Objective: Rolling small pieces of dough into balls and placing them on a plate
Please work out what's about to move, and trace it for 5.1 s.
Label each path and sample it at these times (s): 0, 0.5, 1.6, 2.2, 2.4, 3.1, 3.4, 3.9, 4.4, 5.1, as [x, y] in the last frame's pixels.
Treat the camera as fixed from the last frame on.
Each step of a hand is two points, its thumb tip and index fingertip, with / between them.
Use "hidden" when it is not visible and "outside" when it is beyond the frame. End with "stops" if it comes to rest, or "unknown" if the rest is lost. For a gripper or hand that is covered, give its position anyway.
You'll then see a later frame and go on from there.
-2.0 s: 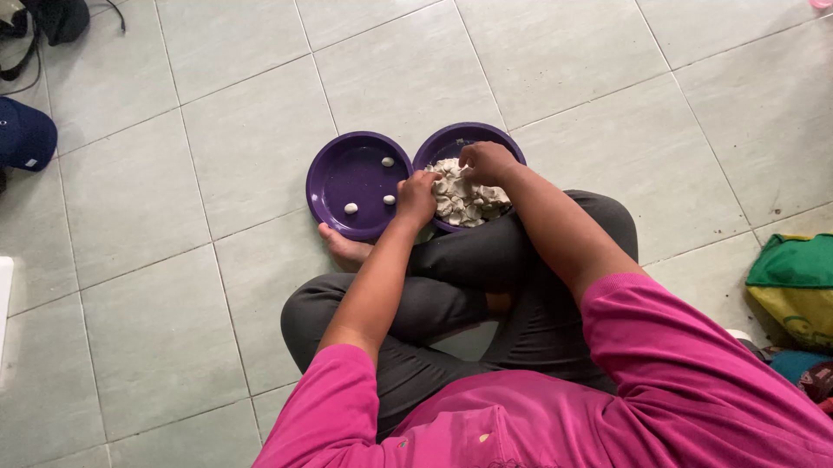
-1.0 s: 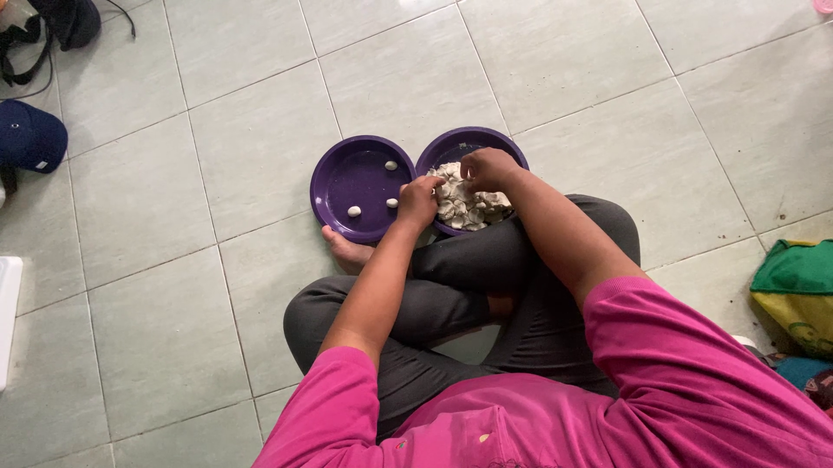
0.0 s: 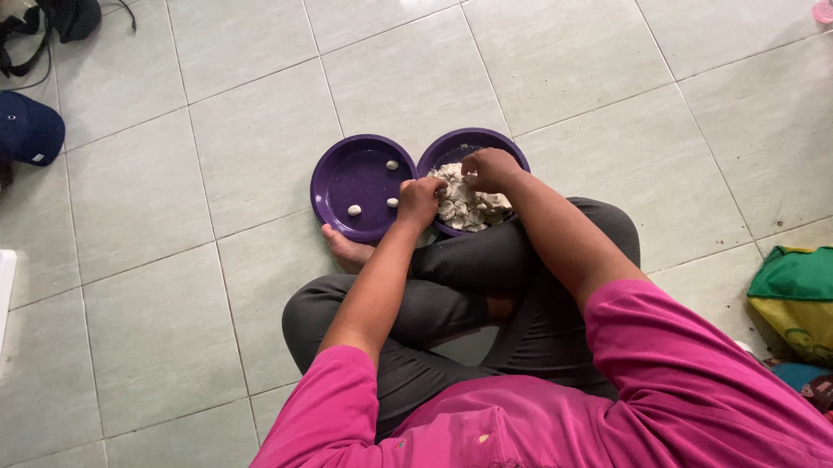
small piece of white dough: hidden hidden hidden hidden [452, 179] [446, 186] [441, 182] [423, 200] [402, 221] [401, 214]
left hand: [442, 191]/[447, 187] [443, 192]/[445, 187] [445, 198]/[446, 191] [442, 192]/[447, 181] [449, 193]/[447, 175] [444, 190]/[440, 172] [449, 187]/[435, 168] [399, 224]/[392, 204] [406, 226]/[397, 211] [394, 214]/[392, 200]
right hand: [468, 181]/[464, 175] [471, 184]/[466, 175] [471, 181]/[467, 175] [464, 177]/[460, 169] [455, 182]/[450, 173] [447, 190]/[440, 185] [444, 181]/[436, 181] [409, 223]/[401, 221] [411, 237]/[402, 222] [400, 222]/[396, 213]

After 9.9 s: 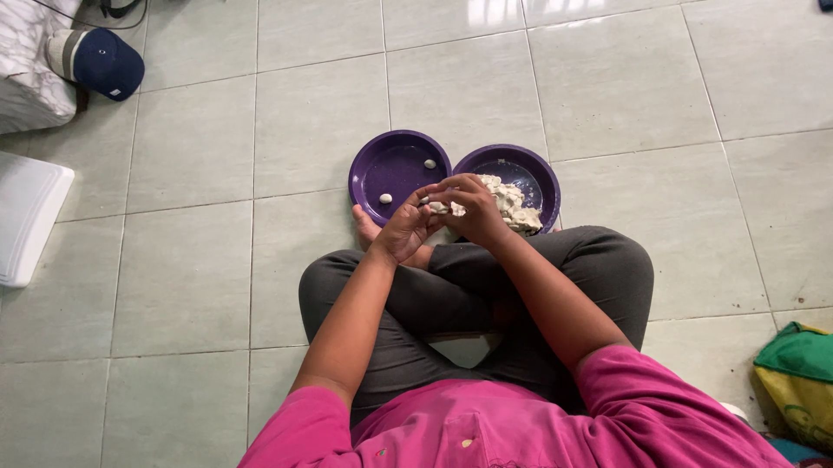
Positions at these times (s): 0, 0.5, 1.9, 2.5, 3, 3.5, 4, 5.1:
right hand: [433, 214]/[430, 198] [429, 232]/[422, 189] [430, 222]/[429, 190] [433, 216]/[436, 204] [434, 221]/[429, 205] [432, 213]/[434, 202] [432, 214]/[432, 198] [438, 210]/[439, 197]

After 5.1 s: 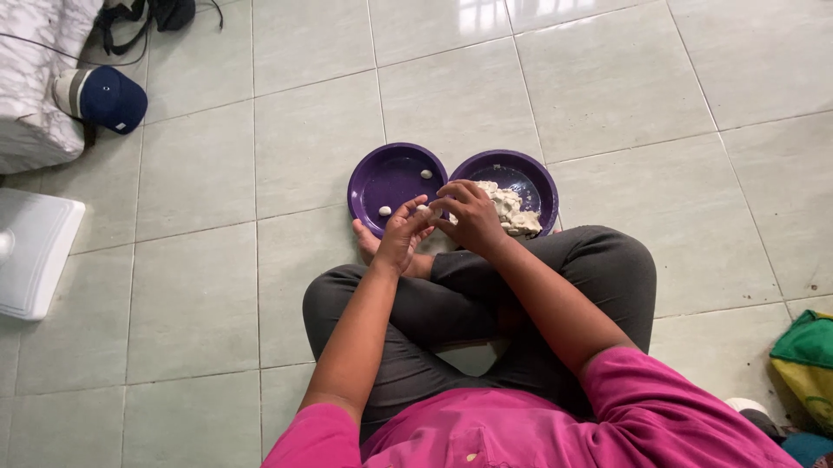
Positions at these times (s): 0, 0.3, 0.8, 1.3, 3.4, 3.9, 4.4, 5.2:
left hand: [430, 212]/[425, 197] [433, 215]/[426, 202] [408, 199]/[423, 196] [382, 199]/[419, 193] [496, 201]/[484, 162] [509, 207]/[492, 161] [505, 207]/[485, 168] [480, 200]/[472, 175]
right hand: [433, 220]/[433, 207] [434, 226]/[431, 208] [428, 224]/[429, 212] [411, 250]/[407, 246] [554, 229]/[563, 156] [571, 250]/[580, 176] [570, 207]/[570, 145] [562, 230]/[554, 147]

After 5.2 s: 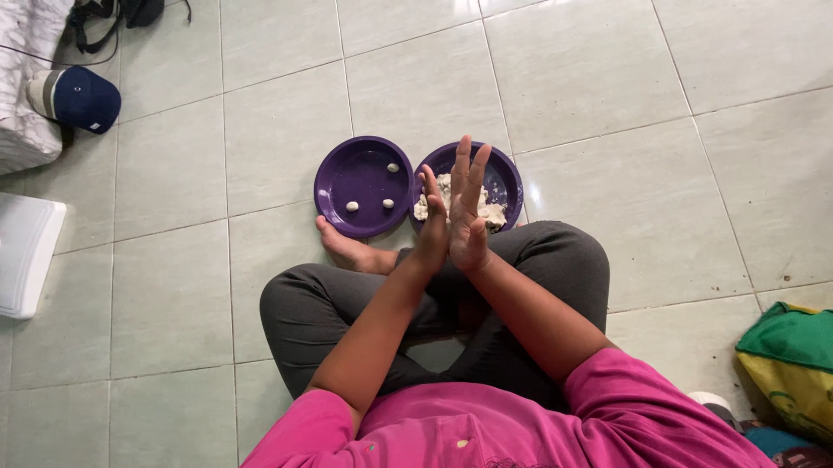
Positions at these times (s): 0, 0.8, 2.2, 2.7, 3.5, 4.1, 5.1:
left hand: [432, 194]/[427, 169] [450, 231]/[443, 189] [468, 219]/[450, 161] [471, 235]/[468, 176] [476, 273]/[472, 200] [482, 225]/[461, 169] [450, 212]/[435, 171]
right hand: [484, 230]/[485, 142] [491, 198]/[488, 130] [492, 189]/[467, 139] [522, 182]/[491, 129] [521, 174]/[480, 125] [531, 170]/[483, 123] [519, 176]/[468, 125]

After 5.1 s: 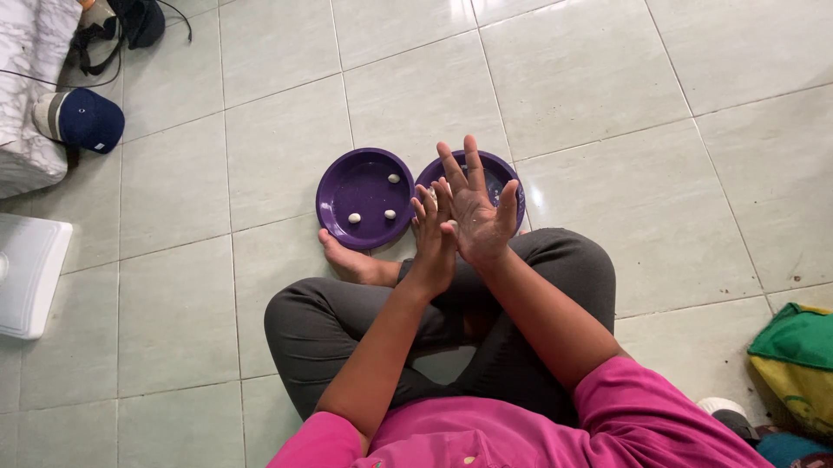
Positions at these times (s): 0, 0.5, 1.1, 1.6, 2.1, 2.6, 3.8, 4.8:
left hand: [453, 222]/[436, 181] [490, 272]/[460, 192] [518, 255]/[491, 182] [463, 243]/[444, 183] [485, 297]/[474, 211] [461, 291]/[440, 200] [393, 171]/[342, 142] [492, 304]/[470, 213]
right hand: [520, 185]/[468, 135] [496, 181]/[458, 146] [517, 171]/[463, 139] [516, 187]/[465, 141] [520, 174]/[479, 135] [456, 202]/[434, 155] [444, 259]/[394, 208] [472, 199]/[429, 164]

